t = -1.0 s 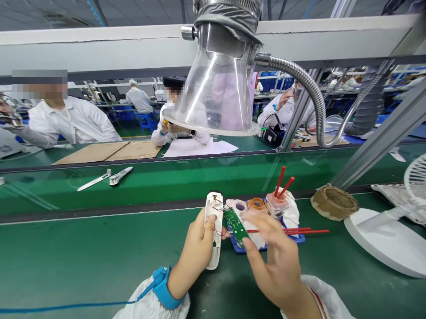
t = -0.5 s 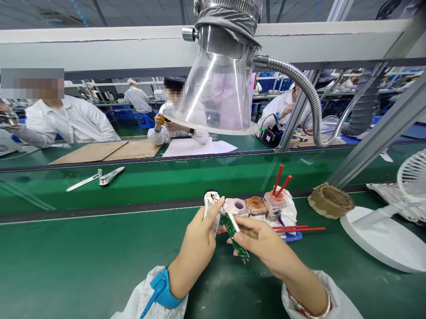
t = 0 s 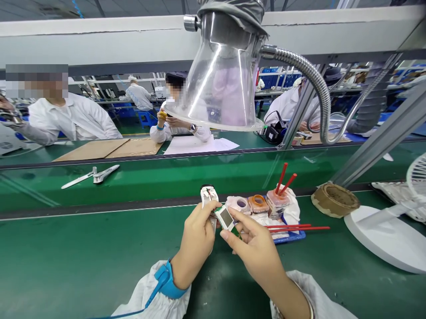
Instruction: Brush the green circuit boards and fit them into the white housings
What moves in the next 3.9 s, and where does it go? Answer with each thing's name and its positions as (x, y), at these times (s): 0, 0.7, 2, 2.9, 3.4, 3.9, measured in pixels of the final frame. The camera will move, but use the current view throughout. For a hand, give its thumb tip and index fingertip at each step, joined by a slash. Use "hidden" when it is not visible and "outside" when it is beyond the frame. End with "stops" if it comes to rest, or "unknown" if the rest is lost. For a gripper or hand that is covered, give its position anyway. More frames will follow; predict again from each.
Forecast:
white plastic housing: (210, 213) (213, 213) (214, 231) (215, 218) (214, 212) (207, 228)
green circuit board with display: (228, 223) (222, 234) (232, 225) (227, 225) (234, 225) (219, 227)
left hand: (204, 218)/(221, 208) (211, 218)/(225, 210) (223, 227)/(232, 224) (218, 215)/(226, 219) (220, 221)/(223, 223) (209, 215)/(223, 217)
right hand: (223, 229)/(226, 209) (212, 252)/(217, 236) (226, 230)/(219, 215) (222, 230)/(217, 218) (227, 223)/(224, 207) (218, 230)/(218, 202)

